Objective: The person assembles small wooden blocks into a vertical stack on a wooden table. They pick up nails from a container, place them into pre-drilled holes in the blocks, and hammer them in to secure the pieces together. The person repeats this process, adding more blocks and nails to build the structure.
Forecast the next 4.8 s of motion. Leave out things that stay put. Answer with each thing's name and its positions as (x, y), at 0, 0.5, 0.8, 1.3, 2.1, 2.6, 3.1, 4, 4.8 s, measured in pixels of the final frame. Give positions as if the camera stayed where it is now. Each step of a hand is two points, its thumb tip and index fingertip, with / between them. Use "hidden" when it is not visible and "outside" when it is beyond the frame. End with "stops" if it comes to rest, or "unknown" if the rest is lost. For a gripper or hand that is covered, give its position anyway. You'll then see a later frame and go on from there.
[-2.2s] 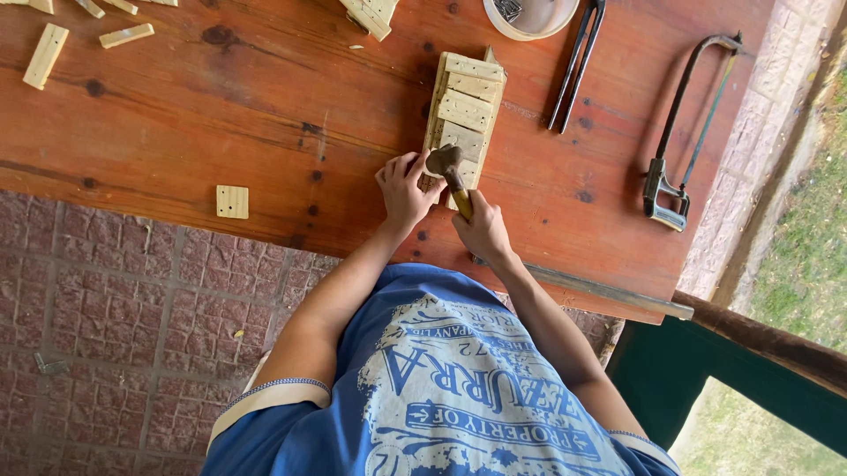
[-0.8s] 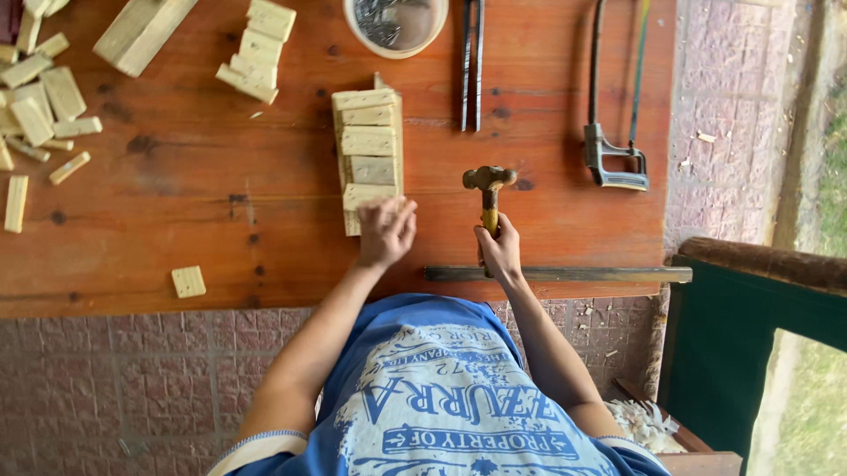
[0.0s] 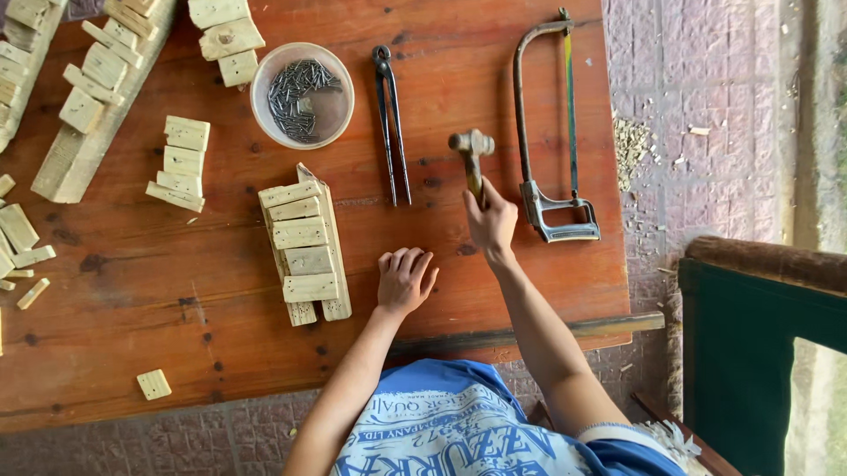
ball-peen hammer with yellow handle: (472, 164) (457, 110) (456, 112) (438, 161) stops
small square wooden block with drilled holes: (153, 385) (153, 385) (153, 385) (153, 385) (153, 385) (155, 385) (192, 365) (321, 312) (327, 309)
left hand: (436, 269)/(431, 256) (438, 266)/(431, 250) (439, 267)/(432, 250) (428, 285)/(430, 259) (276, 363)/(277, 356) (143, 419)/(112, 424) (175, 394)/(148, 384) (298, 339)/(292, 317) (302, 333)/(294, 315)
right hand: (467, 195)/(479, 181) (452, 143)/(465, 125) (451, 154)/(464, 132) (429, 282)/(426, 278) (356, 318)/(352, 314) (178, 394)/(172, 392) (175, 383)/(158, 369) (317, 336)/(318, 318) (325, 330)/(325, 311)

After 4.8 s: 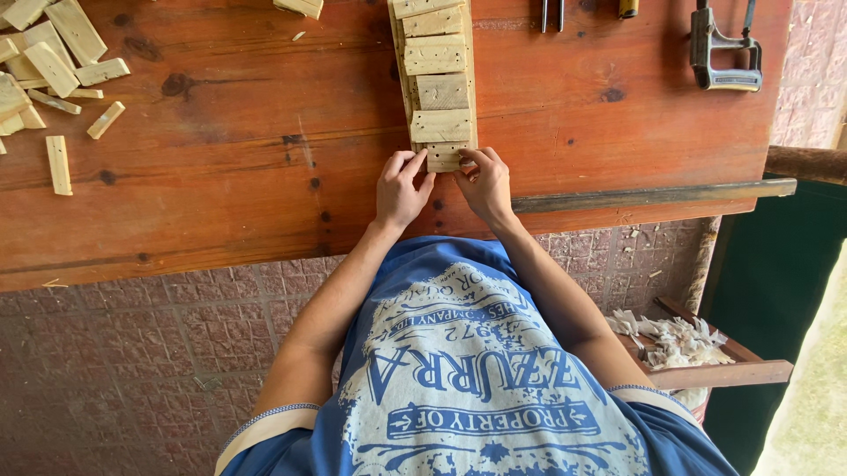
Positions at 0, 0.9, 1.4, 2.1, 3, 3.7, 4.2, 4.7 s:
left hand: (431, 174)/(426, 151) (432, 176)/(427, 152) (433, 175)/(428, 152) (435, 175)/(426, 150) (399, 46)/(393, 36) (376, 17)/(388, 12) (380, 26)/(390, 21) (378, 12)/(385, 8)
right hand: (457, 171)/(459, 149) (456, 171)/(461, 150) (457, 171)/(461, 150) (461, 173)/(467, 153) (475, 96)/(476, 81) outside outside outside

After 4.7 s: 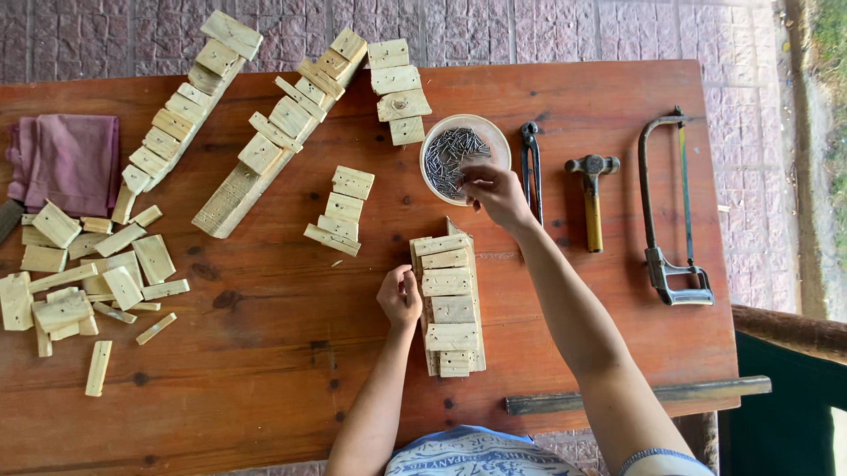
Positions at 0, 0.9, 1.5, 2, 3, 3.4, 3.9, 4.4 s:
small metal nail: hidden hidden hidden hidden hidden (488, 210) (510, 377) (473, 370)
left hand: (407, 274)/(412, 268) (413, 272)/(415, 269) (413, 270)/(416, 268) (417, 271)/(417, 270) (420, 267)/(420, 269) (418, 279)/(418, 277) (431, 342)/(430, 341) (464, 401)/(456, 385)
right hand: (467, 187)/(462, 174) (448, 166)/(446, 164) (463, 176)/(459, 171) (453, 155)/(450, 154) (463, 163)/(463, 162) (490, 216)/(487, 205) (511, 381)/(510, 377) (477, 372)/(477, 368)

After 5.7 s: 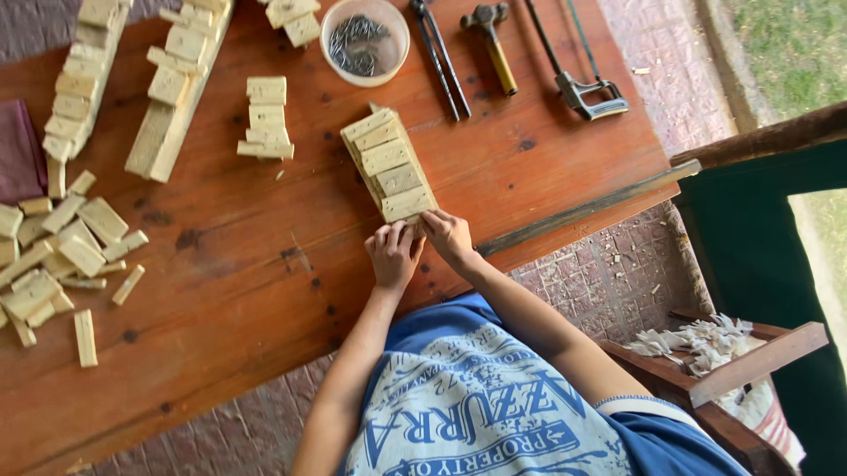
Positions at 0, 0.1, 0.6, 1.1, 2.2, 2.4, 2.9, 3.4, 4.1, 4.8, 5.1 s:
ball-peen hammer with yellow handle: (494, 42) (494, 42) (494, 42) (494, 42) (493, 48) (509, 69) (514, 166) (482, 205) (463, 225) (453, 222) (450, 225)
left hand: (424, 234)/(414, 226) (425, 234)/(415, 224) (444, 241)/(438, 228) (527, 181)/(522, 169) (544, 146)/(528, 139) (541, 150)/(529, 145) (445, 241)/(439, 229) (420, 232)/(410, 221) (420, 218)/(421, 219) stops
right hand: (422, 221)/(420, 215) (426, 220)/(420, 211) (474, 240)/(472, 234) (531, 175)/(527, 173) (501, 77)/(509, 68) (514, 93)/(521, 90) (504, 189)/(514, 197) (464, 235)/(478, 240) (459, 255)/(465, 257) (462, 250)/(462, 235) (463, 252)/(462, 236)

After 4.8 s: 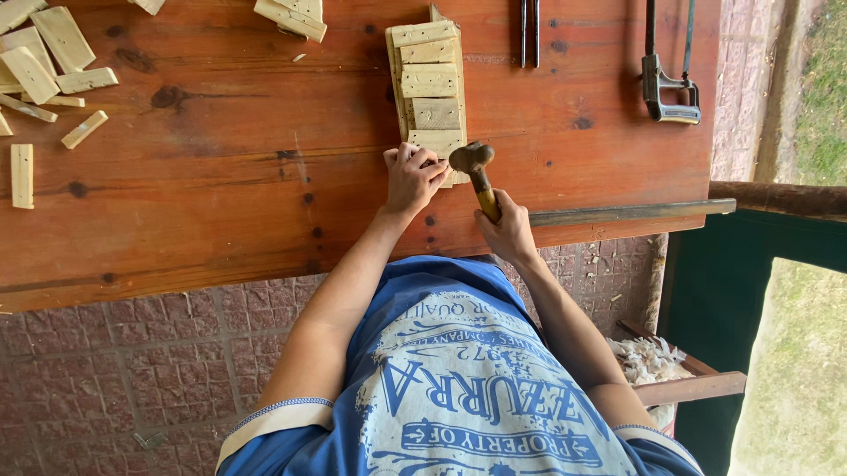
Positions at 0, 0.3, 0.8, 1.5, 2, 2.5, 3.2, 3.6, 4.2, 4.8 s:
ball-peen hammer with yellow handle: (480, 180) (476, 182) (475, 183) (481, 180) (481, 179) (486, 177) (472, 182) (486, 177) (487, 185) (490, 199)
left hand: (446, 165)/(449, 166) (445, 163)/(448, 166) (447, 163)/(446, 168) (442, 191)/(428, 154) (442, 189)/(428, 153) (446, 186)/(430, 158) (445, 185)/(429, 157) (443, 186)/(427, 157) (443, 187)/(428, 157) (453, 186)/(449, 160)
right hand: (479, 213)/(485, 197) (479, 216)/(484, 199) (479, 217)/(483, 198) (484, 215)/(487, 197) (481, 214)/(483, 199) (485, 214)/(487, 199) (479, 218)/(487, 207) (480, 216)/(486, 205) (479, 217)/(483, 207) (482, 232)/(484, 224)

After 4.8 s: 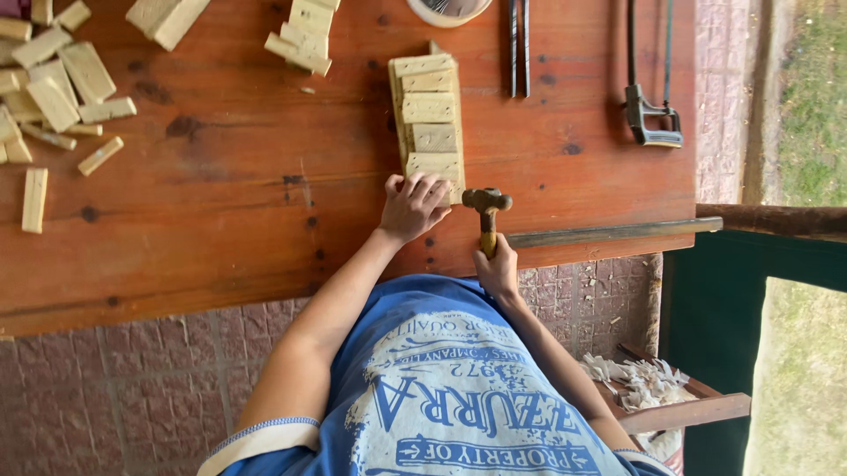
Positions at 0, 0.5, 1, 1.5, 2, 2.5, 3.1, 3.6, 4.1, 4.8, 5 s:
ball-peen hammer with yellow handle: (487, 219) (502, 219) (522, 189) (557, 148) (579, 85) (575, 61) (581, 64) stops
left hand: (451, 206)/(448, 182) (456, 196)/(450, 181) (461, 183)/(459, 185) (554, 163)/(554, 154) (555, 140)/(550, 132) (555, 132)/(549, 127) (540, 121)/(539, 116) (536, 111)/(533, 111) (533, 119)/(532, 117) (526, 168)/(527, 166) (467, 206)/(459, 198)
right hand: (480, 252)/(482, 243) (492, 251)/(495, 242) (525, 218)/(525, 210) (569, 177)/(566, 167) (586, 106)/(591, 91) (576, 82)/(597, 60) (506, 32)/(504, 24) outside outside (538, 143)/(536, 137) (498, 175)/(497, 168)

